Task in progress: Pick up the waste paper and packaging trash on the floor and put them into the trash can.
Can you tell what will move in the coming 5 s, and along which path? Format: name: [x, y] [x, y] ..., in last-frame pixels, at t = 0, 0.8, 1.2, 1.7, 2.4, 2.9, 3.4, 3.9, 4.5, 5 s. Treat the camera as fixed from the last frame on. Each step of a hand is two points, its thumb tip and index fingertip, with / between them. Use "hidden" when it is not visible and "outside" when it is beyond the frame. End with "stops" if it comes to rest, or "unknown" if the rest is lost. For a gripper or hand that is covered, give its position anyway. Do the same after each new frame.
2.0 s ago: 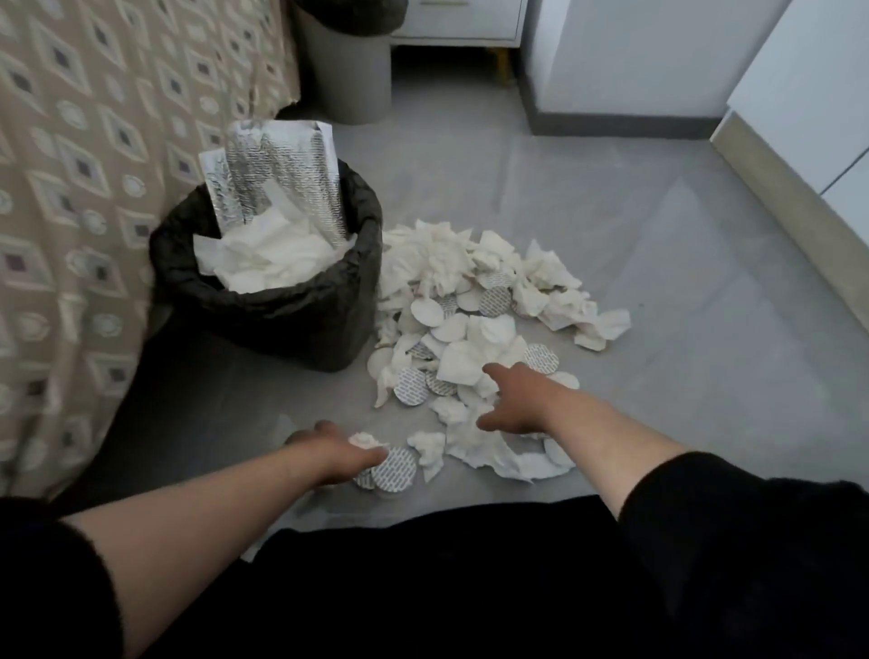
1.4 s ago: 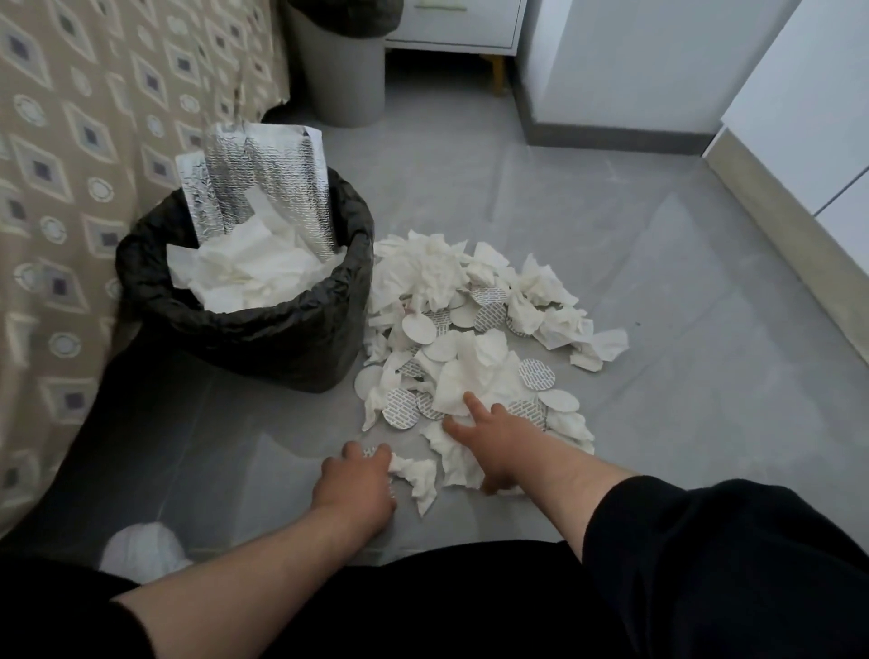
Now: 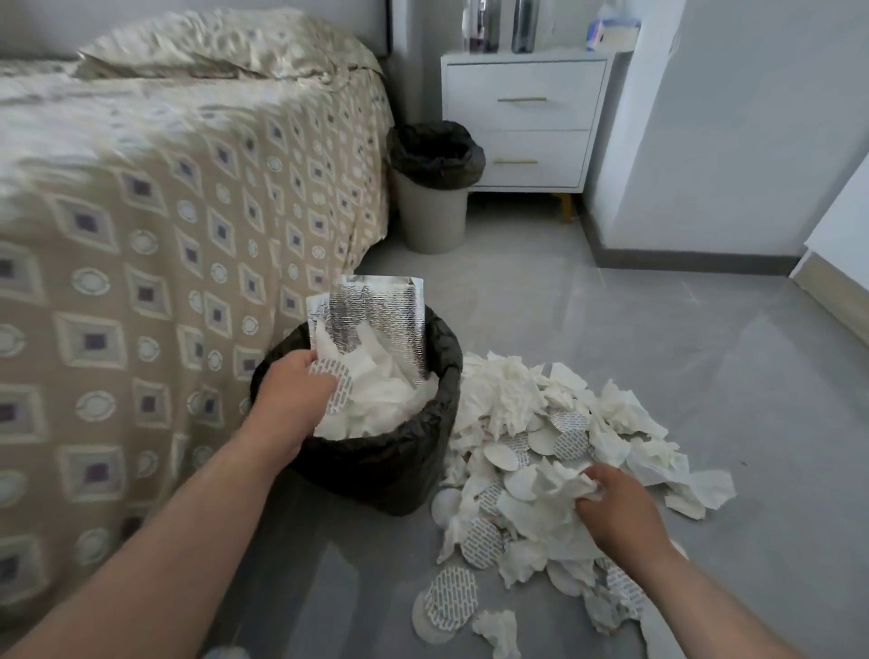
tissue scrap with printed round seal: [330, 385] [316, 405] [313, 408] [316, 409] [321, 410] [321, 410] [321, 410] [321, 410] [321, 410] hidden
large crumpled white tissue: [550, 503] [531, 324] [355, 349] [366, 375] stops
printed round seal liners: [448, 601] [448, 601] [448, 601] [448, 601] [454, 600] [461, 591] [465, 607] [469, 588] [439, 403] [338, 409]
white paper strip with round seals: hidden hidden hidden [644, 598] [644, 598] [616, 556] [580, 498] [587, 461] [579, 456] [568, 465]
left hand: [331, 378]/[345, 367] [301, 378]/[285, 385] [293, 368]/[281, 368] [322, 352]/[313, 337] [428, 648]/[479, 562] [442, 627]/[486, 594] [461, 619]/[470, 598] [328, 531]/[297, 517] [417, 394]/[439, 377] [327, 382]/[312, 367]
right hand: [583, 501]/[575, 488] [522, 336]/[519, 313] [364, 352]/[364, 327] [498, 372]/[510, 342] outside/[638, 539] [622, 613]/[600, 552] [617, 526]/[615, 521] [621, 486]/[622, 491] [601, 485]/[608, 480] [593, 487]/[597, 493]

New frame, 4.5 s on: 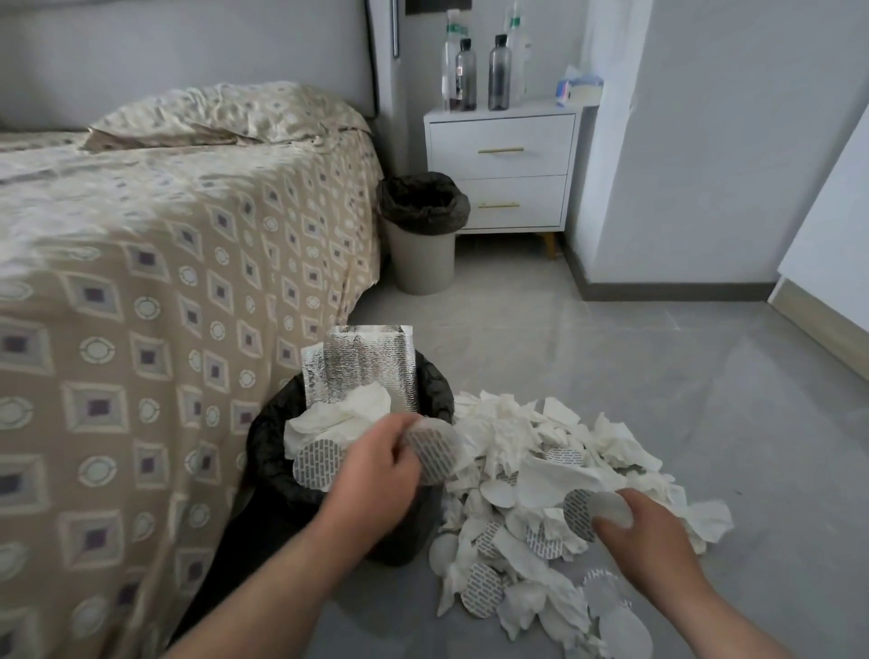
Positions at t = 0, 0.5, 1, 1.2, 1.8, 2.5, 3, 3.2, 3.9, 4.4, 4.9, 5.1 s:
printed round seal liners: [432, 450] [334, 460] [327, 464] [327, 466] [327, 466] [327, 466] [327, 466] [327, 466] [327, 466] [327, 466] [327, 466] hidden
white paper strip with round seals: [573, 496] [563, 506] [456, 396] [375, 359] [335, 414] [356, 428] stops
bunch of crumpled tissues with a seal: [494, 428] [494, 428] [494, 428] [494, 428] [494, 428] [494, 428] [494, 428] [494, 428] [495, 415] [532, 425] [529, 398] [505, 369]
long white paper scraps: hidden hidden hidden hidden hidden hidden [594, 612] [602, 596] [607, 581] [603, 572] [575, 478] [582, 478]
left hand: [410, 443]/[430, 425] [323, 434]/[308, 419] [313, 441]/[299, 426] [308, 438]/[299, 431] [319, 493]/[294, 433] [350, 483]/[300, 367] [482, 626]/[484, 547] [502, 632]/[484, 542] [523, 449]/[493, 412] [517, 438]/[519, 432] [516, 400]/[516, 392] [492, 369]/[487, 359]
right hand: [597, 525]/[603, 520] [589, 527]/[594, 534] [469, 415]/[482, 417] [386, 373]/[399, 372] [350, 417]/[332, 369] [378, 446]/[398, 386] outside/[580, 589] [566, 635]/[590, 561] [580, 541]/[568, 571] [586, 602]/[580, 563] [608, 530]/[591, 513] [608, 529]/[600, 509]

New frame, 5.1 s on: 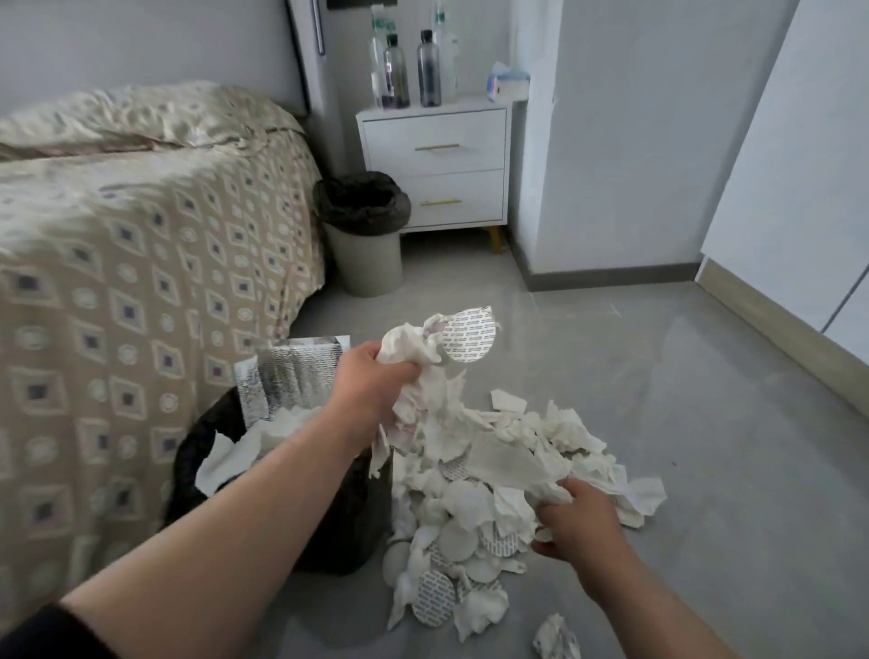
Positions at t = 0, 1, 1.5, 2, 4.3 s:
bunch of crumpled tissues with a seal: [428, 370] [299, 433] [301, 438] [254, 434] [279, 415]
long white paper scraps: [516, 469] [490, 479] [493, 495] [487, 480] [249, 456]
crumpled white paper wad: [555, 637] hidden hidden hidden [513, 561]
left hand: [417, 370]/[412, 361] [313, 438]/[303, 415] [311, 405]/[303, 352] [231, 471]/[228, 502] [506, 531]/[462, 470]
right hand: [542, 516]/[533, 497] [514, 503]/[509, 498] [523, 517]/[521, 501] [500, 482]/[501, 467] [506, 543]/[539, 570]

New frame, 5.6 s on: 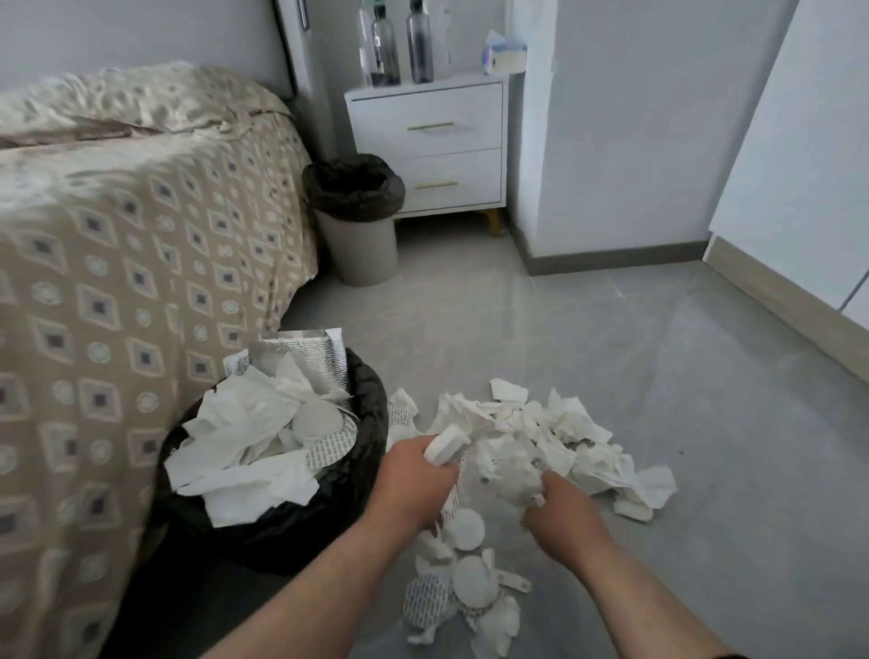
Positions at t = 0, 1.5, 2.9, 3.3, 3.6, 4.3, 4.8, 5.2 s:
handful of tissues and round liners: [445, 455] [292, 408] [257, 431] [257, 431] [257, 431] [257, 431] hidden hidden
crumpled white paper wad: [509, 472] [513, 475] [302, 441] [296, 445] [297, 419] stops
bunch of white tissue strips: [459, 414] [459, 414] [459, 414] [459, 414] [459, 414] [459, 414] [490, 426] [499, 439]
left hand: [447, 463]/[446, 478] [310, 432]/[276, 414] [224, 493]/[205, 477] [227, 486]/[212, 460] [254, 499]/[220, 432] [509, 474]/[489, 418] [511, 442]/[500, 411] [493, 430]/[498, 435]
right hand: [536, 508]/[526, 496] [506, 503]/[515, 499] [276, 486]/[244, 431] [259, 492]/[249, 401] [370, 480]/[391, 401] [518, 521]/[523, 506] [501, 519]/[494, 514] [503, 515]/[509, 504]

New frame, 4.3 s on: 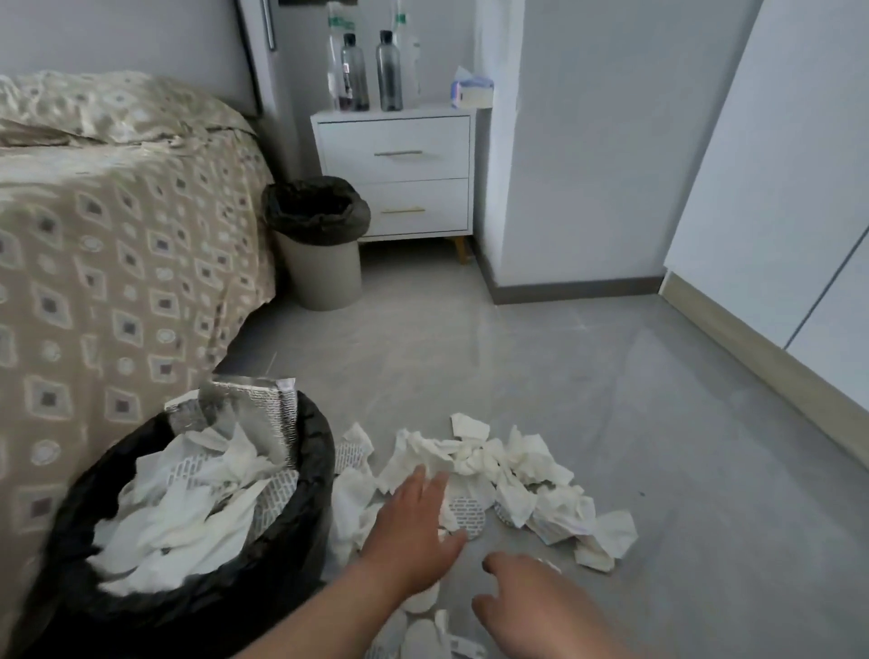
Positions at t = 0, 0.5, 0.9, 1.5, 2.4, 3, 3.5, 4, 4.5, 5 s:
bunch of white tissue strips: [411, 459] [450, 467] [459, 481] [435, 478] [270, 493] [126, 489] [155, 482] [180, 476] [202, 471] [202, 471]
crumpled tissues with printed wrapper: [577, 523] [577, 523] [577, 523] [584, 518] [536, 506] [485, 560] hidden hidden hidden [195, 494]
left hand: [465, 529]/[446, 464] [471, 485]/[461, 450] [452, 473]/[457, 478] [445, 463]/[443, 477] [254, 436]/[259, 418] [58, 482]/[27, 485] unknown
right hand: [472, 587]/[479, 566] [455, 581]/[449, 572] [458, 577]/[465, 562] [545, 514]/[564, 488] [526, 517]/[518, 512] [439, 573]/[460, 536] unknown

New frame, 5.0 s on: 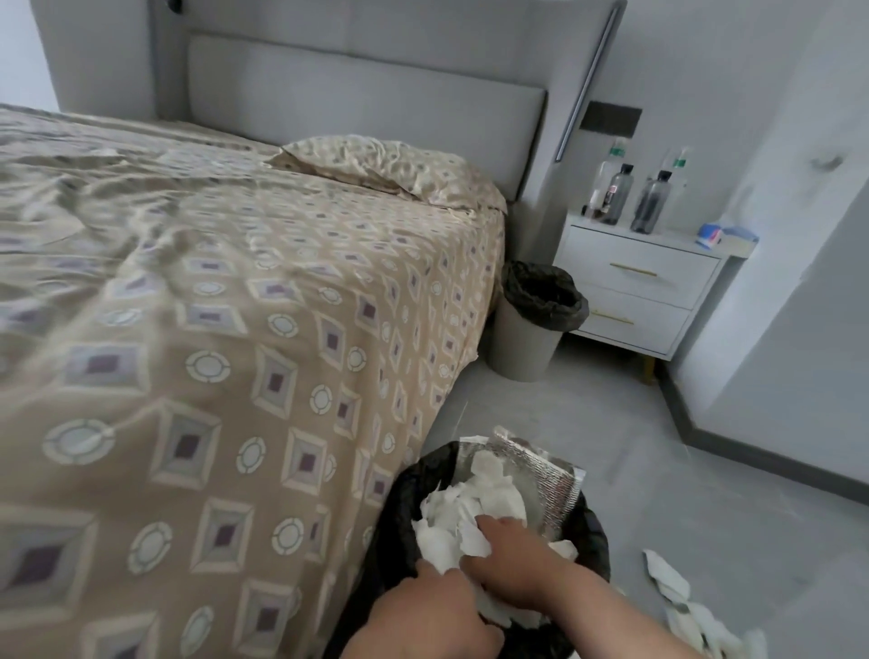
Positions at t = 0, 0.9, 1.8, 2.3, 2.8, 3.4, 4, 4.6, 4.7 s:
crumpled tissues with printed wrapper: [475, 533] [539, 562] [539, 562] [539, 562] [539, 562] [539, 562] [539, 562] hidden hidden
white paper scraps with round liners: [586, 603] [586, 603] [565, 556] [566, 577] outside outside outside [628, 487] [561, 455]
left hand: [484, 621]/[443, 605] [509, 608]/[470, 537] [613, 596]/[575, 536] [596, 617]/[568, 573] outside/[582, 639] outside outside [629, 519]/[628, 519] [561, 490]/[562, 486]
right hand: [461, 557]/[476, 537] outside outside outside outside outside outside outside outside

